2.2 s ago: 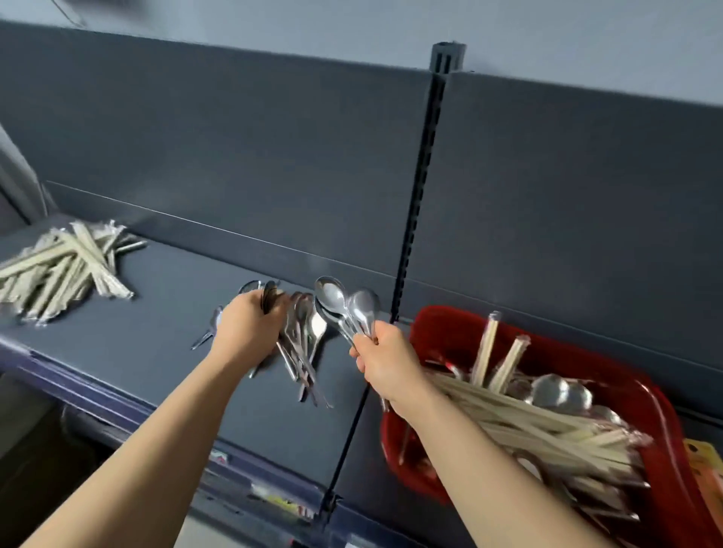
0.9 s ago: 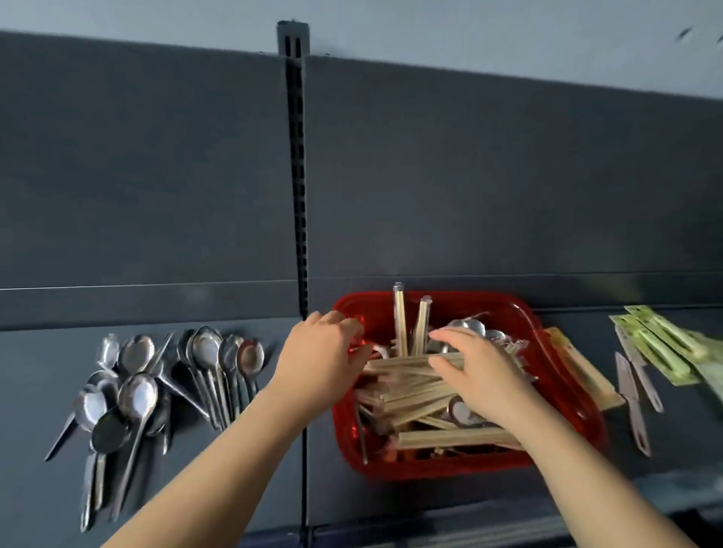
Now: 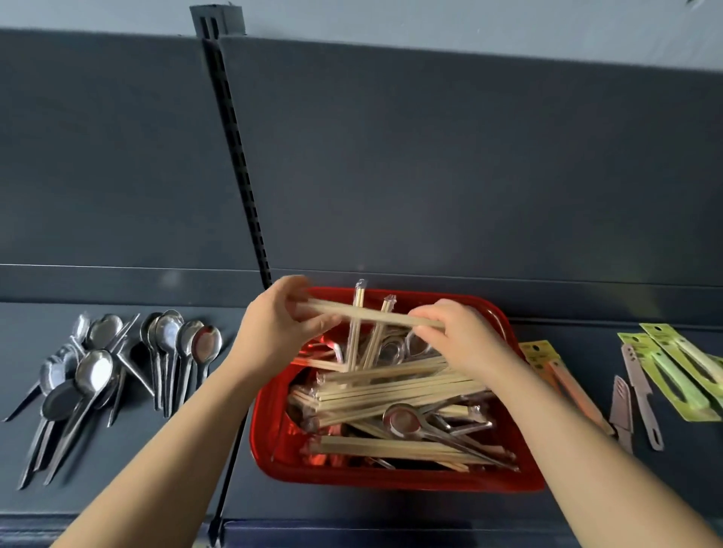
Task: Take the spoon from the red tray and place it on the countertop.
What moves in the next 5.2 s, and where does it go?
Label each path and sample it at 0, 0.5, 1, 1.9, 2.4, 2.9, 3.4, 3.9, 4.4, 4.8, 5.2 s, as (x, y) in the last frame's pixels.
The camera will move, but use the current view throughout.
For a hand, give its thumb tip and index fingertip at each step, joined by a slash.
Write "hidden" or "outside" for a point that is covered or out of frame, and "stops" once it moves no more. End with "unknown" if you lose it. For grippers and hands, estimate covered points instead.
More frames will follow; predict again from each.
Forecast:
bundle of wrapped chopsticks: (390, 390) (380, 387) (380, 384) (361, 327) (116, 295) outside outside outside outside outside hidden
few wrapped chopsticks: (367, 315) (407, 344) (403, 346) (428, 304) (167, 280) outside outside outside outside outside hidden
left hand: (339, 318)/(316, 288) (363, 409)/(353, 382) (373, 408)/(363, 398) (328, 361)/(319, 378) (56, 370)/(64, 396) outside outside outside outside outside outside
right hand: (414, 327)/(401, 318) (442, 392)/(442, 385) (433, 394)/(438, 388) (442, 337)/(435, 324) (195, 298)/(179, 309) outside outside outside outside outside outside/(68, 528)

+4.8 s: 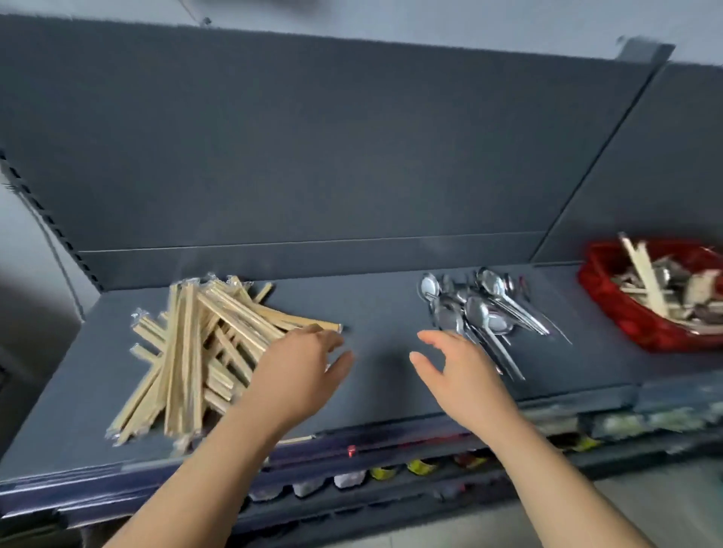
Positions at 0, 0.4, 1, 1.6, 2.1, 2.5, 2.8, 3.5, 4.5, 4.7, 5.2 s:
bundle of wrapped chopsticks: (648, 277) (648, 277) (648, 277) (644, 280) (634, 273) (649, 255) (643, 265) (644, 277) stops
bunch of metal spoons: hidden hidden hidden hidden hidden hidden hidden (701, 284) (651, 293) (657, 282) (693, 262)
left hand: (356, 348)/(346, 342) (580, 352)/(567, 337) (698, 289)/(680, 290) (648, 269)/(642, 271) (652, 272)/(641, 277) (658, 236)/(661, 246) (654, 245)/(652, 255) (664, 283)/(636, 270) (662, 288)/(651, 278) (666, 279)/(660, 279) (711, 259)/(722, 270)
right hand: (413, 349)/(416, 327) (669, 384)/(663, 370) outside (722, 301)/(711, 296) (705, 289)/(688, 282) (709, 267)/(705, 271) (698, 275)/(705, 277) outside outside outside (713, 278)/(709, 291)

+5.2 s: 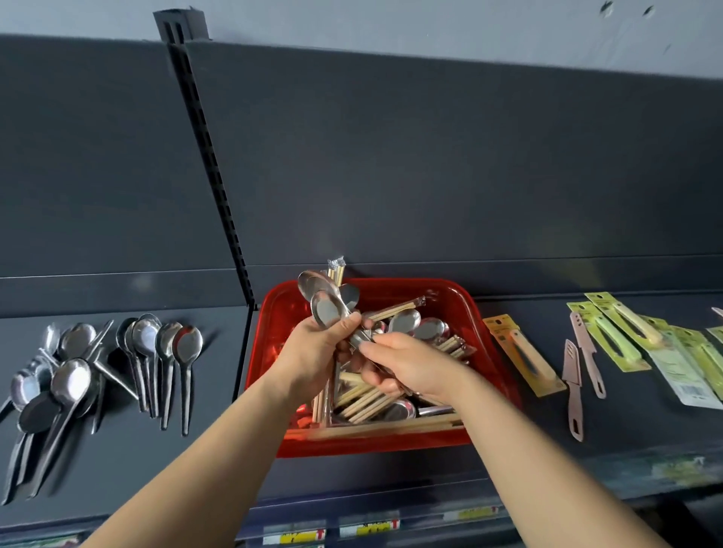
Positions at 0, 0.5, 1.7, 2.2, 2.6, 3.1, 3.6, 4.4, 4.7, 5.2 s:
bundle of wrapped chopsticks: (330, 356) (330, 356) (330, 356) (330, 356) (330, 356) (330, 356) (322, 334) (350, 334) (345, 332) (318, 305)
bunch of metal spoons: (332, 322) (307, 320) (13, 372) (25, 376) (30, 363) hidden hidden hidden hidden hidden
few metal spoons: hidden (370, 346) (119, 366) (116, 367) (127, 363) (146, 345) stops
bundle of wrapped chopsticks: hidden hidden hidden hidden hidden (364, 379) (364, 379) (398, 385) (402, 377) (401, 371)
left hand: (360, 318)/(369, 335) (320, 316)/(315, 329) (41, 358)/(34, 376) (36, 357)/(16, 371) (28, 353)/outside (75, 319)/(66, 318) (330, 334)/(317, 325) (357, 362)/(345, 352) (350, 349)/(338, 349) (326, 309)/(325, 327)
right hand: (357, 345)/(353, 363) (375, 356)/(365, 336) (115, 352)/(106, 350) (103, 370)/(91, 367) (89, 374)/(97, 356) (177, 334)/(192, 309) (389, 384)/(399, 357) (427, 384)/(418, 361) (433, 368)/(427, 361) (441, 366)/(431, 359)

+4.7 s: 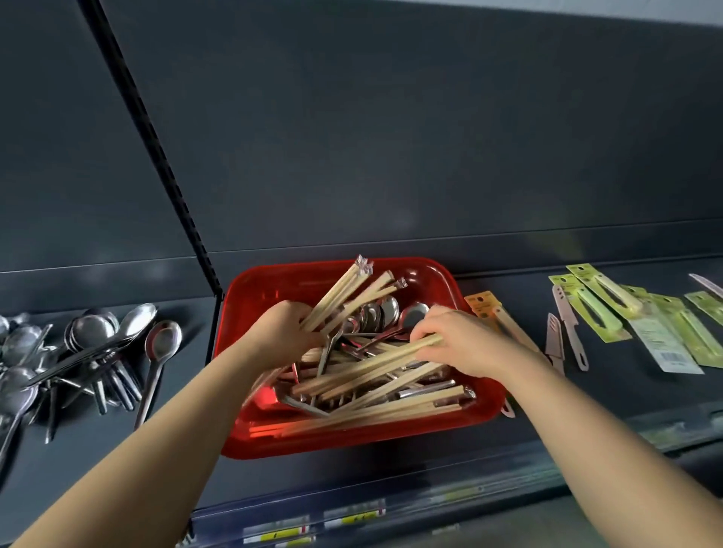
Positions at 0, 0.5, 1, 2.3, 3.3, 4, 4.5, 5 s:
bundle of wrapped chopsticks: (319, 319) (284, 291) (206, 281) outside outside outside hidden hidden
bundle of wrapped chopsticks: (378, 364) (377, 358) (336, 253) outside outside outside hidden hidden
left hand: (325, 337)/(312, 337) (295, 295)/(295, 314) (225, 272)/(237, 293) outside outside outside outside/(13, 448) (272, 347)/(280, 337)
right hand: (413, 351)/(406, 344) (421, 349)/(411, 342) (380, 285)/(382, 302) outside outside outside (151, 514)/(204, 480) (367, 374)/(379, 359)

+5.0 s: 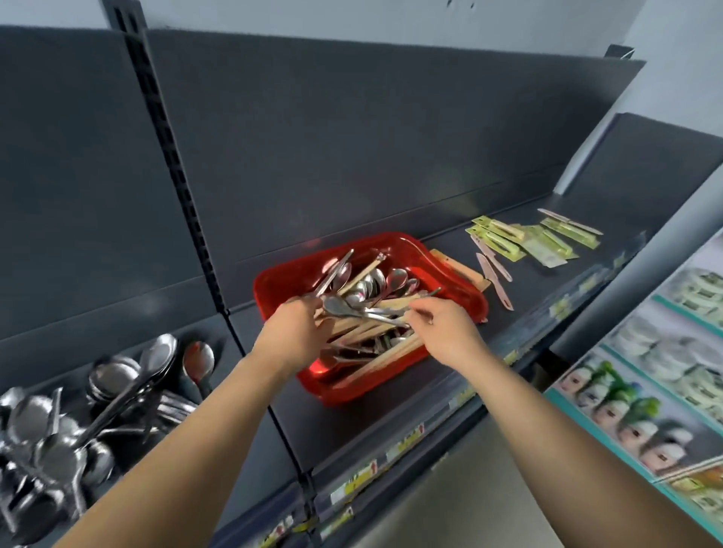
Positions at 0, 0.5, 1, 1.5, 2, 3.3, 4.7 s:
bunch of metal spoons: (356, 312) (354, 315) (308, 293) (316, 295) (304, 298) (319, 308) (22, 426)
few metal spoons: hidden hidden hidden hidden hidden (355, 283) (149, 379)
left hand: (327, 319)/(324, 313) (331, 299)/(329, 300) (311, 263)/(313, 276) (351, 279)/(336, 275) (304, 294)/(312, 298) (329, 291)/(328, 301) (43, 390)/(36, 426)
right hand: (408, 310)/(406, 302) (386, 290)/(376, 285) (373, 266)/(369, 266) (365, 250)/(367, 258) (348, 255)/(347, 264) (370, 280)/(361, 278) (146, 407)/(139, 399)

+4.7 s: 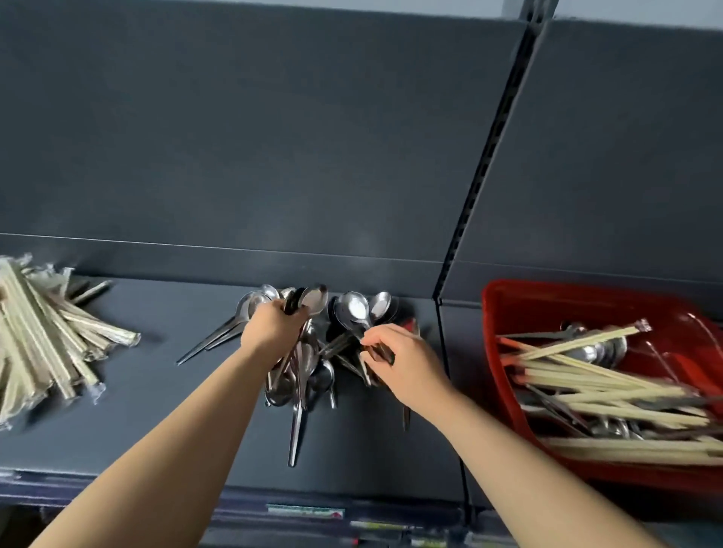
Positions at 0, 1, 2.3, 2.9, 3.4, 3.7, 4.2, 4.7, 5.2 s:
bundle of wrapped chopsticks: (587, 379) (563, 377) (563, 378) (545, 346) (548, 350) (546, 348) (535, 342) (555, 324) (559, 328)
few wrapped chopsticks: hidden hidden (644, 375) (649, 322) (662, 355) (642, 372) (629, 370) (673, 334) (677, 336)
left hand: (311, 302)/(299, 325) (552, 353)/(548, 337) (601, 393)/(587, 388) (557, 346)/(543, 356) (563, 384)/(555, 374) (555, 362)/(544, 360) (543, 368)/(537, 367) (566, 336)/(560, 354) (604, 377)/(570, 359)
right hand: (365, 355)/(362, 345) (625, 383)/(617, 360) (646, 390)/(629, 372) (674, 346)/(662, 345) (665, 386)/(659, 370) (647, 422)/(645, 401) (638, 421)/(634, 404) (695, 353)/(679, 347) (692, 359)/(678, 353)

